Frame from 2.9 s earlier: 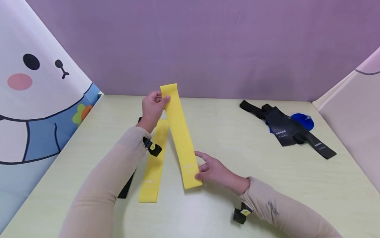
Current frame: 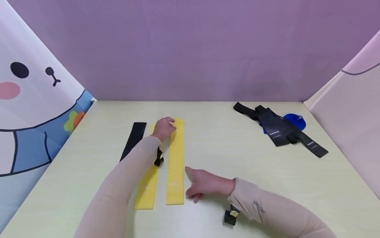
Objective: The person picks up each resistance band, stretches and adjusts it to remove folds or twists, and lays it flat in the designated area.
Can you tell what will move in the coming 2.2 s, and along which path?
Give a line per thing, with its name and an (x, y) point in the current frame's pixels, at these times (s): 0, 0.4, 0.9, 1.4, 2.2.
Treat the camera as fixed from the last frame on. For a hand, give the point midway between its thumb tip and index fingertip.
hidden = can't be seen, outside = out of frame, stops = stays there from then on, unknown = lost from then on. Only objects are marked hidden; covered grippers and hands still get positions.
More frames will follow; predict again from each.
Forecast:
left hand: (174, 125) (171, 127) (181, 122) (224, 122) (251, 131)
right hand: (185, 180) (216, 152) (276, 132) (284, 138) (281, 147)

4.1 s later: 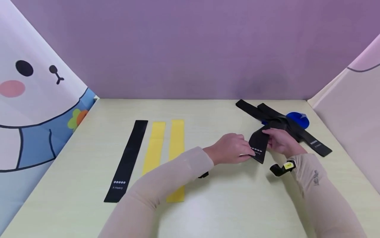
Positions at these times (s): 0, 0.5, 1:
black resistance band: (262, 134) (259, 129) (255, 133)
left hand: (252, 156) (246, 163) (240, 171)
right hand: (262, 131) (261, 125) (257, 118)

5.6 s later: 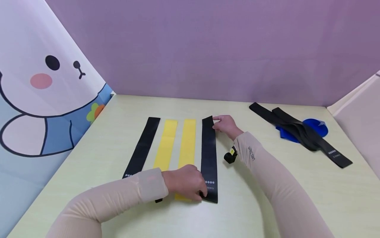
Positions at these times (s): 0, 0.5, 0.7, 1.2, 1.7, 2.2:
left hand: (202, 199) (202, 200) (202, 200) (211, 183) (235, 140) (255, 128)
right hand: (212, 123) (216, 123) (224, 122) (270, 123) (299, 129) (301, 131)

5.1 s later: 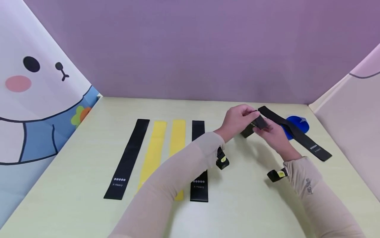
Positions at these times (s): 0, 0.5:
right hand: (253, 125) (256, 118)

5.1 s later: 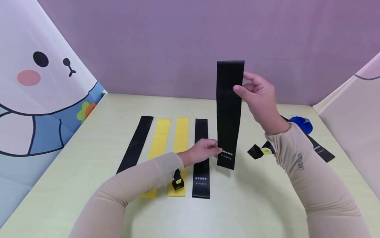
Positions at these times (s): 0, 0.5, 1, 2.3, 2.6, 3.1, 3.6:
black resistance band: (229, 115) (233, 128) (227, 134) (222, 153) (223, 153) (222, 155) (222, 156)
left hand: (219, 153) (223, 169) (213, 153) (216, 170) stops
right hand: (234, 80) (243, 82) (239, 94) (220, 118) (221, 119) (222, 121) (244, 120)

